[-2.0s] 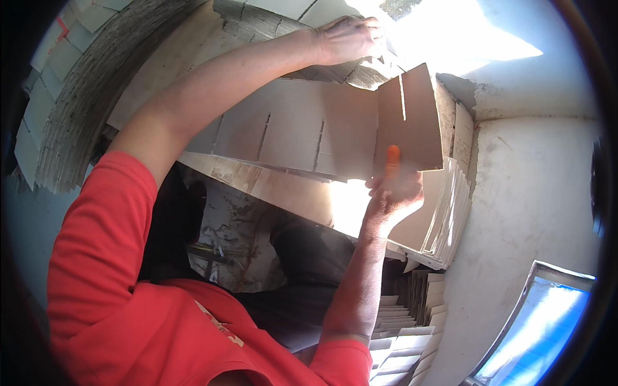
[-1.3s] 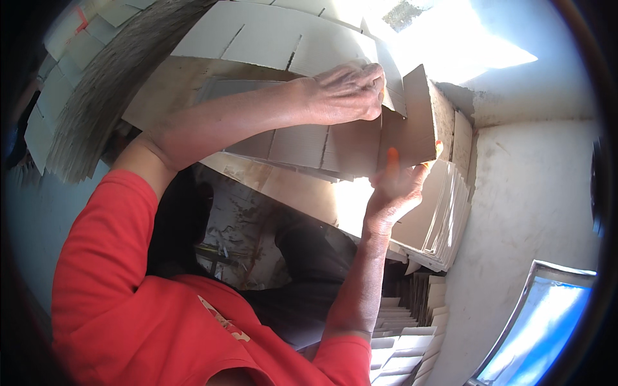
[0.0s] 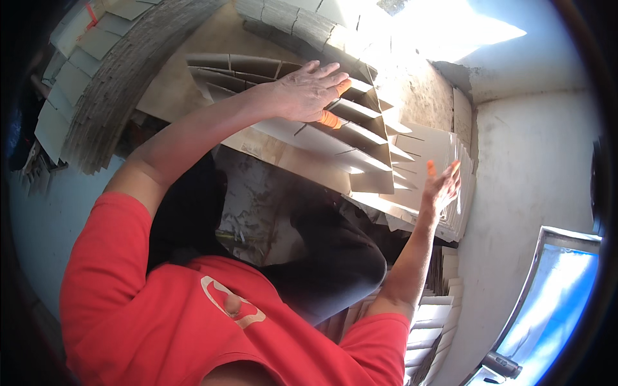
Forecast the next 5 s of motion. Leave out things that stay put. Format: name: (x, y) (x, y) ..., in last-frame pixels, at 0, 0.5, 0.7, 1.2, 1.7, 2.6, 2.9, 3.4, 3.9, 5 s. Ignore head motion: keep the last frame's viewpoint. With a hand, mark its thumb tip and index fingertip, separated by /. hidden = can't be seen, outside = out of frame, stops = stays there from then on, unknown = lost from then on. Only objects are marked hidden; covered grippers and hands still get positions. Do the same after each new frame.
cardboard partition grid: (309, 121) (316, 127) (312, 122) (308, 124) (285, 111) (288, 122) (291, 116) (292, 109) (289, 109) (287, 107)
long slotted cardboard strip: (280, 68) (298, 74) (296, 72) (295, 73) (284, 68) (276, 69) (278, 66) (279, 56) stops
short slotted cardboard divider: (420, 166) (420, 166) (427, 173) (489, 157) (388, 148) (350, 145) (340, 136) (337, 118) (337, 114) (339, 125)
left hand: (339, 117)/(348, 74) (310, 138)/(327, 105) (294, 134)/(309, 116) (296, 142)/(303, 132) (304, 141)/(305, 136) (295, 118)/(295, 108) (298, 67)/(301, 55) (298, 57)/(296, 50) (293, 53)/(293, 46) (294, 134)/(298, 133)
right hand: (430, 165)/(454, 162) (424, 189)/(443, 185) (425, 186)/(444, 187) (487, 174)/(502, 165) (428, 151)/(450, 114) (412, 153)/(423, 114) (403, 148)/(406, 106) (374, 134)/(382, 92) (374, 131)/(379, 92) (378, 155)/(388, 107)

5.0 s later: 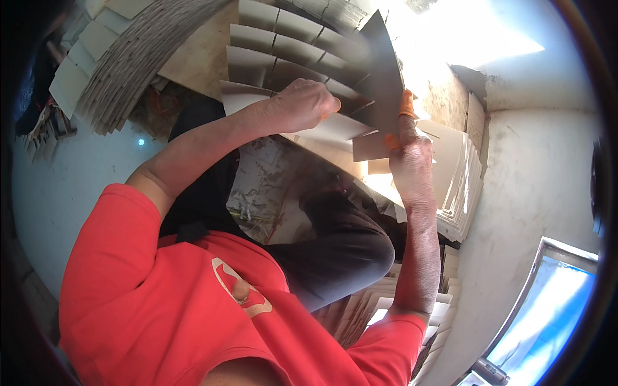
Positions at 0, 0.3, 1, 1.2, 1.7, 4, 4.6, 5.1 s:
cardboard partition grid: (314, 85) (321, 88) (339, 98) (337, 95) (320, 91) (326, 88) (338, 94) (333, 89)
long slotted cardboard strip: (314, 34) (321, 40) (342, 51) (340, 49) (318, 42) (316, 38) (341, 50) (335, 47)
short slotted cardboard divider: (380, 92) (373, 98) (372, 111) (372, 109) (371, 106) (375, 88) (376, 108) (378, 107)
short slotted cardboard divider: (441, 162) (441, 162) (436, 165) (443, 159) (498, 129) (331, 78) (365, 101) (331, 96)
short slotted cardboard divider: hidden hidden hidden hidden (431, 178) (431, 178) (438, 162) (459, 167)
left hand: (318, 111)/(321, 111) (320, 117)/(324, 117) (301, 116)/(315, 94) (301, 115)/(313, 92) (292, 115)/(297, 102) (304, 111)/(310, 100) (289, 110)/(303, 84) (270, 100)/(277, 71)
right hand: (399, 139)/(412, 95) (369, 153)/(378, 110) (434, 188)/(451, 191) (443, 182)/(450, 195) (501, 169)/(505, 164) (343, 121)/(356, 90) (438, 189)/(454, 194) (483, 189)/(475, 194)

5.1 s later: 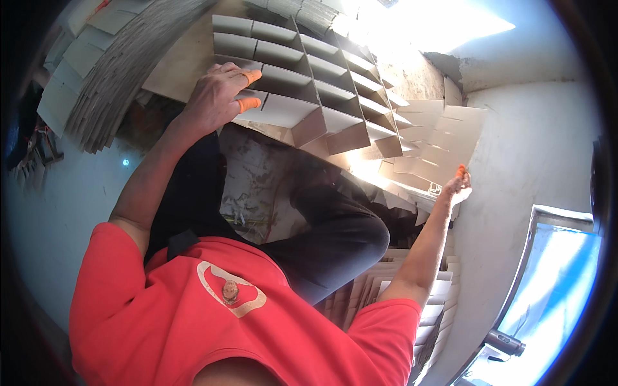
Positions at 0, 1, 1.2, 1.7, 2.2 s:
cardboard partition grid: (311, 85) (259, 72) (281, 79) (290, 75) (297, 77)
long slotted cardboard strip: (309, 45) (232, 23) (229, 24) (270, 33) (297, 54)
short slotted cardboard divider: (354, 96) (332, 140) (341, 70) (345, 80) hidden
short slotted cardboard divider: (313, 87) (305, 130) (299, 131) (309, 67) hidden
short slotted cardboard divider: (439, 145) (209, 40) (196, 51) (230, 52) hidden
left hand: (252, 101)/(257, 73) (248, 94)/(248, 91) (248, 93)/(249, 89) (249, 95)/(251, 83) (269, 59)/(291, 33)
right hand: (465, 164)/(459, 169) (320, 65)/(331, 37) (295, 80)/(293, 42) (278, 101)/(280, 74) (331, 93)/(343, 77)

